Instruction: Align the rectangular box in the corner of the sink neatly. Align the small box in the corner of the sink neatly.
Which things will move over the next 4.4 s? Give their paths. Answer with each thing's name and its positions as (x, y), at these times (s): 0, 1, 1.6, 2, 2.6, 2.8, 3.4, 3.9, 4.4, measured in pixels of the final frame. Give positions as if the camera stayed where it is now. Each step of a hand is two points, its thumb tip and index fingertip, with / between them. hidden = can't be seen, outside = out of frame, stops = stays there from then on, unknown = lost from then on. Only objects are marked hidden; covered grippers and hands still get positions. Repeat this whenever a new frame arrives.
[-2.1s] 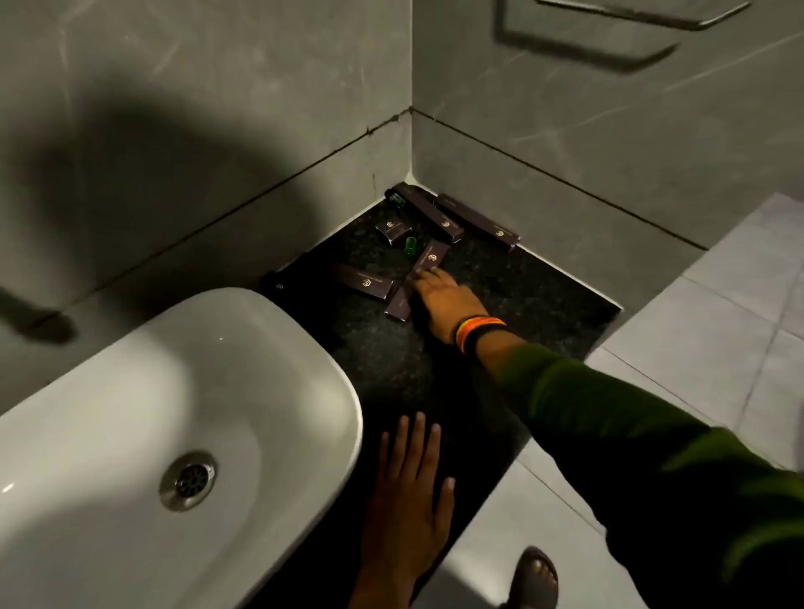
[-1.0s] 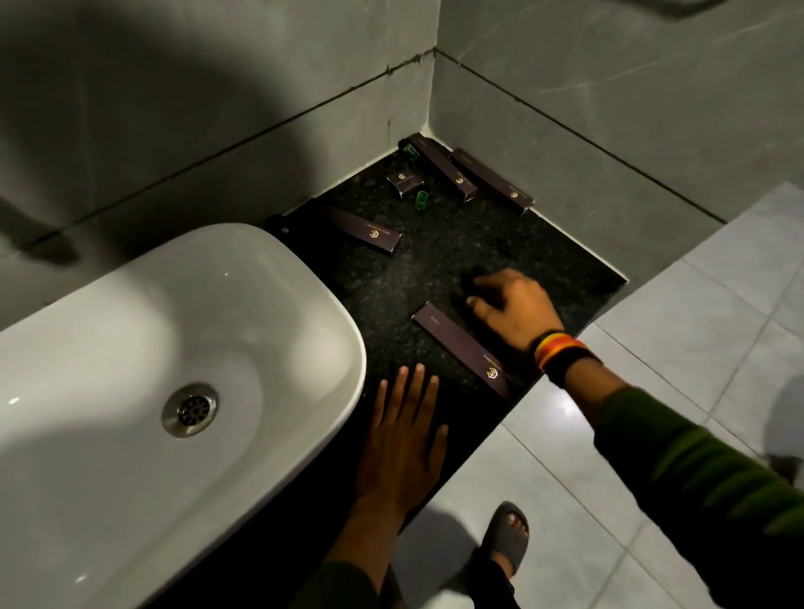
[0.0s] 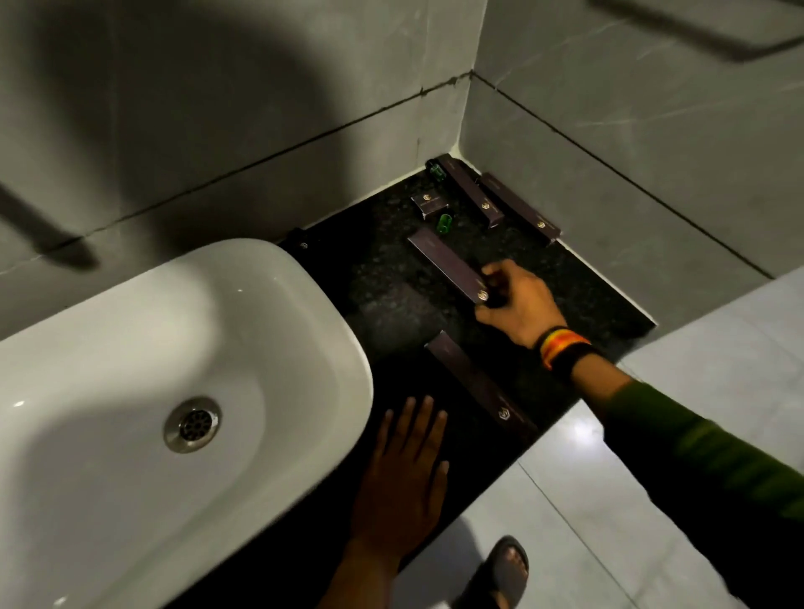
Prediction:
long brown box: (452, 266) (500, 357) stops
long brown box: (470, 190) (470, 190) (490, 208) (530, 323) (531, 333) stops
long brown box: (521, 207) (521, 207) (521, 207) (521, 207) (526, 210) (516, 204) (557, 298) (547, 308) hidden
left hand: (443, 459)/(440, 412) (448, 466)/(450, 414) (450, 469)/(451, 414) (451, 468)/(452, 414) (452, 466)/(451, 414) (451, 466)/(451, 413) (451, 469)/(452, 413) (453, 472)/(453, 413) (452, 476)/(453, 414)
right hand: (478, 315)/(487, 276) (510, 279)/(515, 264) (503, 247)/(513, 232) (555, 380)/(569, 360) (556, 261)/(563, 239) (523, 247)/(536, 218) (573, 344)/(587, 328) (563, 320)/(574, 304) (427, 209)/(447, 191)

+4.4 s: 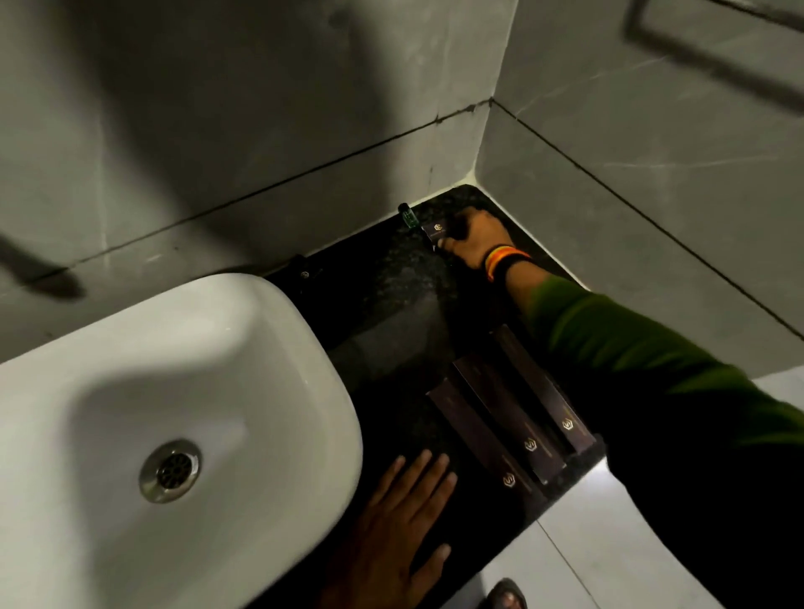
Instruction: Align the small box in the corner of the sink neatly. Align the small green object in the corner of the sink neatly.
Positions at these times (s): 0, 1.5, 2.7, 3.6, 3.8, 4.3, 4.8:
small brown box: (440, 231) (414, 354) stops
small brown box: (304, 272) (339, 276) (444, 305) (448, 328) stops
right hand: (437, 244)/(459, 224) (329, 295)/(340, 264) (446, 310)/(454, 258) (483, 279)/(473, 243) (472, 291)/(446, 259) (493, 288)/(485, 276) (486, 321)/(484, 304)

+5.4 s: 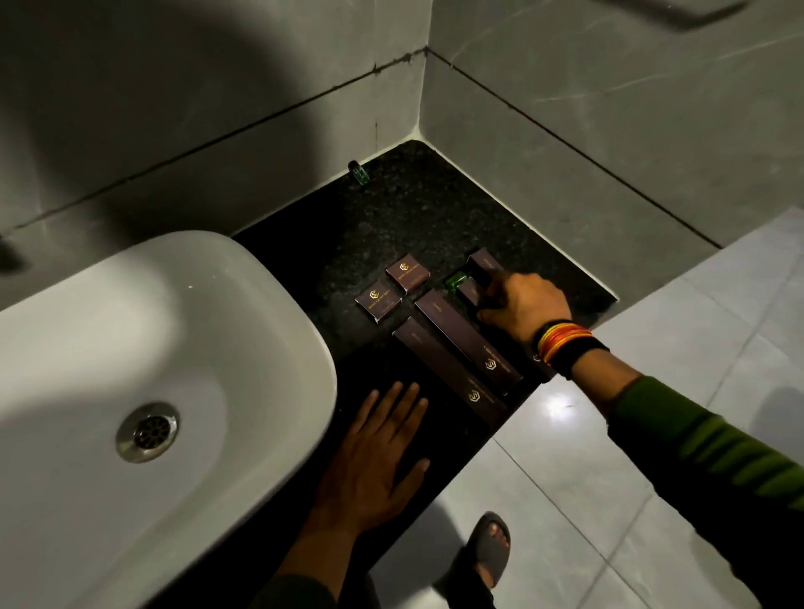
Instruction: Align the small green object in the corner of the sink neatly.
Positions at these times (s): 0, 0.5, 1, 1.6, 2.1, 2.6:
small green bottle: (455, 280) (439, 264) stops
small green bottle with dark cap: (359, 173) (359, 173) (359, 173) (359, 173) (358, 174) (380, 169)
right hand: (482, 314)/(494, 295) (444, 270)/(447, 248) (451, 263)/(439, 248) (442, 264)/(428, 240) (362, 192)/(358, 167) (383, 191)/(375, 164)

